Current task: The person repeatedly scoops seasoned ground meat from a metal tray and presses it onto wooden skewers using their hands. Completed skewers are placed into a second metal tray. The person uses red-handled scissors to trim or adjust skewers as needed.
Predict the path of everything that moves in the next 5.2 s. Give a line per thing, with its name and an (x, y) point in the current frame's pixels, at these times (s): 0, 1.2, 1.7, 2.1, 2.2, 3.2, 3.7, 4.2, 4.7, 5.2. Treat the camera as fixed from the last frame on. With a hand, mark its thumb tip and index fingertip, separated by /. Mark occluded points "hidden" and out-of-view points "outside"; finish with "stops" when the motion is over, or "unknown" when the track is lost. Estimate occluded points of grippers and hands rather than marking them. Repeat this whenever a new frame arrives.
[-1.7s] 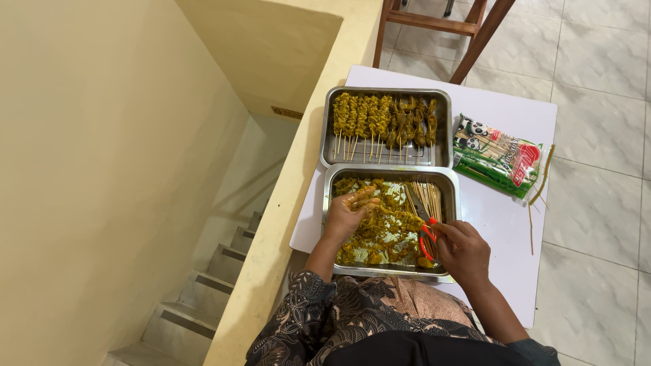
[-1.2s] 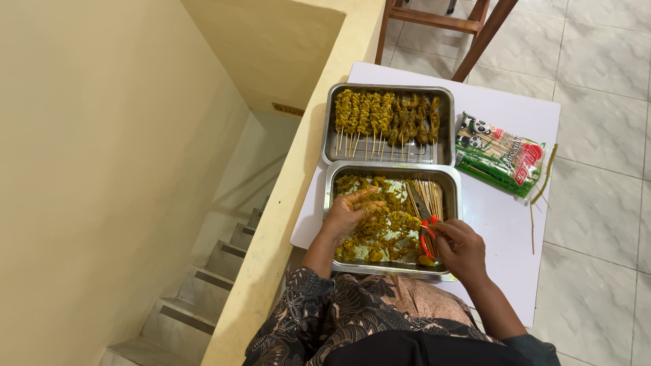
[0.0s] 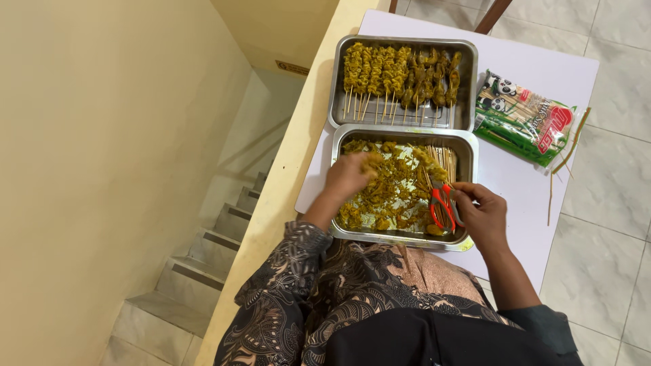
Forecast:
wooden skewer with yellow seasoned meat: (431, 168) (412, 193) (412, 190) (412, 189) (412, 188) (411, 191) (413, 180) (432, 175) (438, 183) (421, 188)
yellow seasoned meat piece: (372, 163) (374, 173) (379, 173) (377, 172) (380, 172) (387, 182) (394, 170) hidden hidden hidden
yellow seasoned meat piece: hidden hidden hidden hidden hidden hidden hidden hidden (379, 188) (383, 174)
left hand: (376, 176)/(377, 164) (374, 176)/(376, 164) (381, 175)/(380, 167) (381, 177)/(380, 165) (382, 176)/(383, 167) (385, 183)/(386, 176) (392, 171)/(393, 167) (384, 175)/(384, 165) (378, 192)/(376, 190) (381, 174)/(387, 171)
right hand: (455, 193)/(454, 186) (441, 214)/(436, 205) (442, 211)/(437, 203) (442, 210)/(440, 202) (442, 210)/(440, 203) (446, 206)/(443, 199) (440, 198)/(436, 192) (459, 200)/(457, 190) (466, 209)/(465, 200) (451, 213)/(446, 207)

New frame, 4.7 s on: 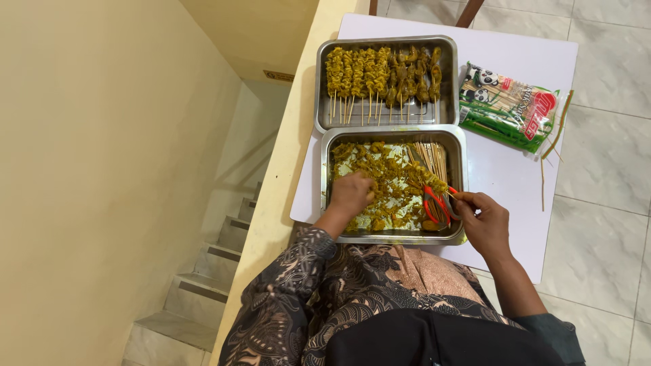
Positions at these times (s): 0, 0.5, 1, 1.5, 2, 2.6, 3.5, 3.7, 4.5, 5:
wooden skewer with yellow seasoned meat: (429, 179) (413, 186) (408, 188) (407, 184) (406, 184) (406, 195) (409, 191) (409, 191) (403, 182) (404, 155)
yellow seasoned meat piece: (372, 189) (375, 174) (369, 171) (366, 169) (372, 171) (380, 186) (379, 182) (382, 184) (377, 175) (391, 141)
left hand: (372, 193)/(369, 191) (372, 175)/(378, 171) (372, 172)/(371, 171) (375, 175)/(371, 165) (379, 177)/(380, 167) (377, 185)/(382, 178) (381, 185)/(381, 175) (382, 186)/(383, 176) (378, 176)/(381, 171) (390, 141)/(391, 135)
right hand: (459, 202)/(457, 193) (445, 208)/(440, 202) (440, 207)/(436, 200) (442, 204)/(438, 196) (442, 203)/(440, 196) (442, 209)/(437, 206) (446, 207)/(444, 201) (447, 206)/(444, 199) (437, 201)/(434, 194) (425, 183)/(421, 176)

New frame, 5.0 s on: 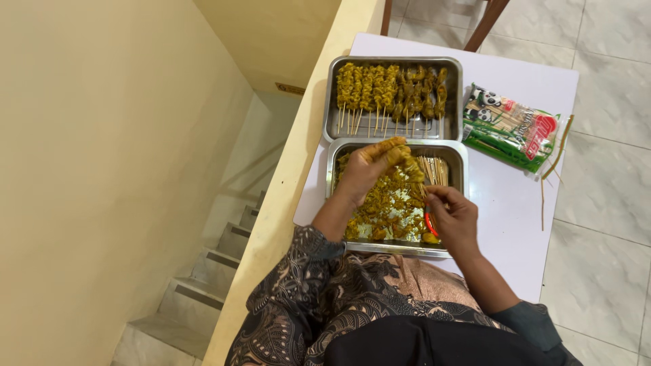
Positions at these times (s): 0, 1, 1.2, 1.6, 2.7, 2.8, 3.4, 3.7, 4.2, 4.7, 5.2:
wooden skewer with yellow seasoned meat: (410, 168) (404, 175) (405, 170) (412, 162) (432, 189) (432, 189) (426, 194) (422, 200) (410, 208) (408, 209) (416, 212)
left hand: (397, 154)/(398, 148) (387, 143)/(396, 137) (396, 148)/(405, 145) (381, 157)/(384, 147) (360, 199)/(367, 185) (360, 204)/(366, 186) (364, 201)/(370, 185) (373, 195)/(373, 178) (379, 194)/(380, 185) (378, 196)/(384, 188) (381, 196)/(379, 192)
right hand: (429, 196)/(425, 189) (419, 197)/(417, 190) (419, 195)/(416, 188) (430, 190)/(428, 183) (450, 215)/(450, 206) (450, 215)/(449, 207) (446, 218)/(445, 210) (443, 222)/(441, 214) (432, 229)/(430, 221) (432, 229)/(430, 222) (442, 232)/(439, 224)

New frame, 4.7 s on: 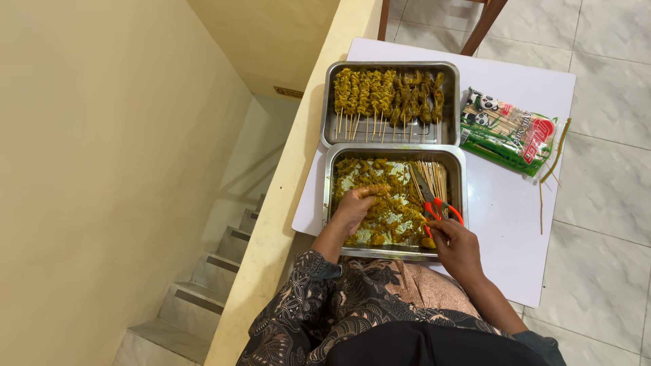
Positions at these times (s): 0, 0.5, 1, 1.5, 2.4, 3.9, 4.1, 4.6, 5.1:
left hand: (377, 199)/(383, 191) (380, 198)/(378, 195) (379, 204)/(382, 192) (377, 201)/(374, 199) (385, 198)/(383, 198) (387, 202)/(386, 205) (384, 200)/(386, 195) stops
right hand: (432, 231)/(429, 224) (441, 234)/(439, 226) (438, 235)/(436, 228) (444, 236)/(441, 226) (439, 234)/(436, 227) (437, 226)/(435, 220) (440, 226)/(439, 222) (438, 232)/(432, 226) (446, 227)/(442, 222)

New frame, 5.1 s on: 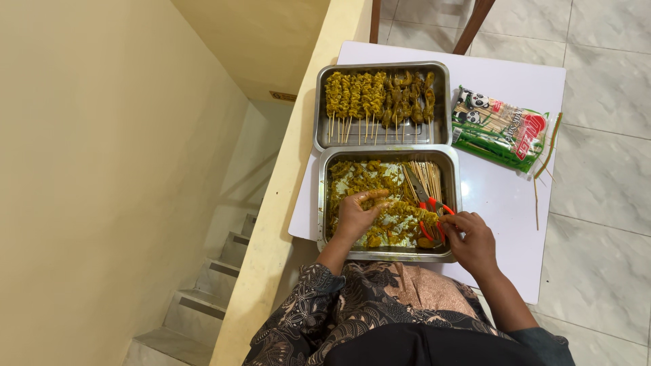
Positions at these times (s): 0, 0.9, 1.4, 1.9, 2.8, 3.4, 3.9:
wooden skewer with yellow seasoned meat: (413, 212) (411, 210) (410, 211) (405, 207) (398, 187) (410, 177) (437, 197)
yellow seasoned meat piece: (384, 203) (380, 201) (383, 203) (385, 195) (385, 172) hidden hidden
left hand: (386, 206)/(385, 193) (384, 204)/(383, 192) (382, 203)/(383, 195) (384, 196)/(386, 190) (393, 180)/(387, 161) (383, 180)/(378, 157) (361, 201)/(364, 199)
right hand: (445, 226)/(441, 221) (443, 222)/(441, 219) (440, 226)/(436, 221) (428, 225)/(424, 218) (414, 211)/(413, 204) (431, 205)/(429, 199) (457, 224)/(456, 217)

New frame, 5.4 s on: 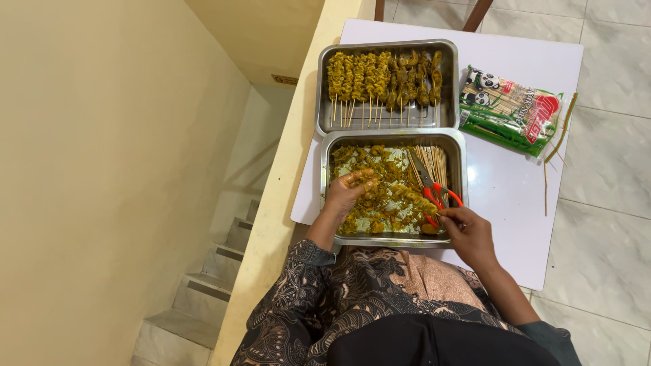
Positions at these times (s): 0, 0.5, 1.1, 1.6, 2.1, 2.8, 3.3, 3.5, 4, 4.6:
wooden skewer with yellow seasoned meat: (414, 199) (409, 200) (405, 199) (406, 198) (406, 197) (407, 195) (406, 194) (406, 192) (431, 184) (440, 187)
yellow seasoned meat piece: (366, 180) (372, 182) (378, 186) (376, 187) (377, 188) (376, 186) (380, 184) (384, 183) hidden hidden
left hand: (372, 183)/(370, 174) (371, 185)/(373, 176) (372, 189)/(374, 182) (378, 192)/(378, 179) (372, 187)/(373, 181) (374, 185)/(375, 181) (379, 185)/(382, 183) (383, 183)/(383, 181) (374, 191)/(374, 185) (377, 192)/(377, 186)
right hand: (442, 219)/(440, 213) (436, 217)/(434, 210) (434, 217)/(432, 211) (434, 215)/(432, 210) (437, 212)/(435, 207) (439, 213)/(436, 206) (437, 213)/(435, 207) (435, 212)/(433, 205) (454, 209)/(453, 202) (465, 213)/(463, 207)

